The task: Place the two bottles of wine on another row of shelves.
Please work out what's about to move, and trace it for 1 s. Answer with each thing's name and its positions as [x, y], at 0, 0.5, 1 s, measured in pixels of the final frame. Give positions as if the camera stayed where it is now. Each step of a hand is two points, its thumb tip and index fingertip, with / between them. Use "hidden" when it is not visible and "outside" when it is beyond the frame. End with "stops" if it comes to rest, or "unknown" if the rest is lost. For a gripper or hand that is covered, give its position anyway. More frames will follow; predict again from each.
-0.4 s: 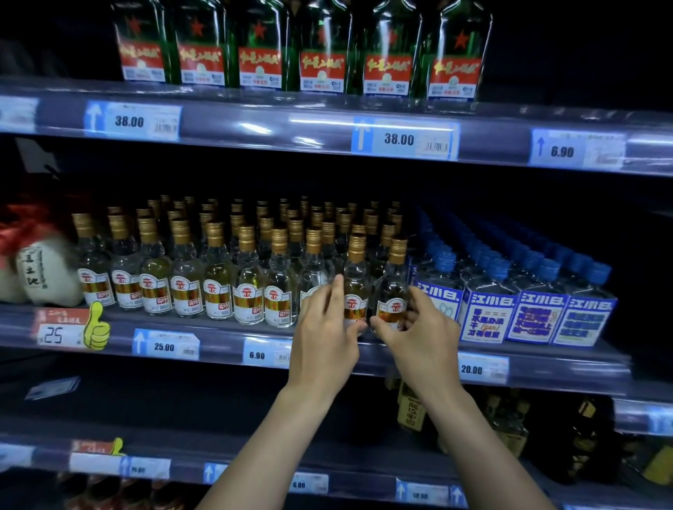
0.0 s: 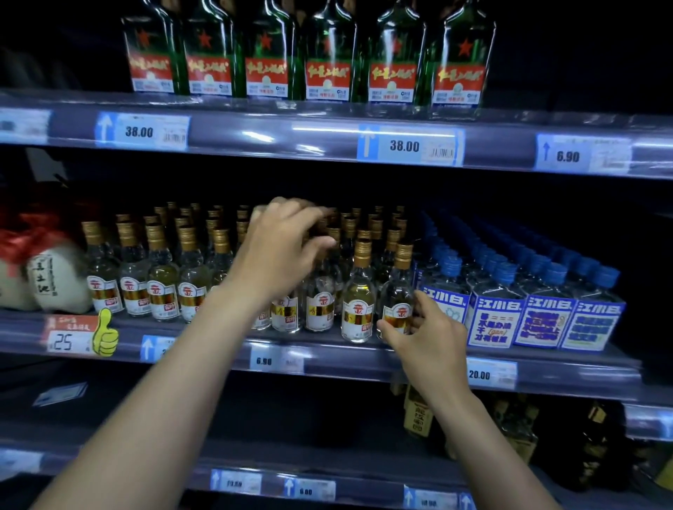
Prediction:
left hand: [328, 240]/[322, 211] [326, 245]/[330, 230] [333, 249]/[330, 218]

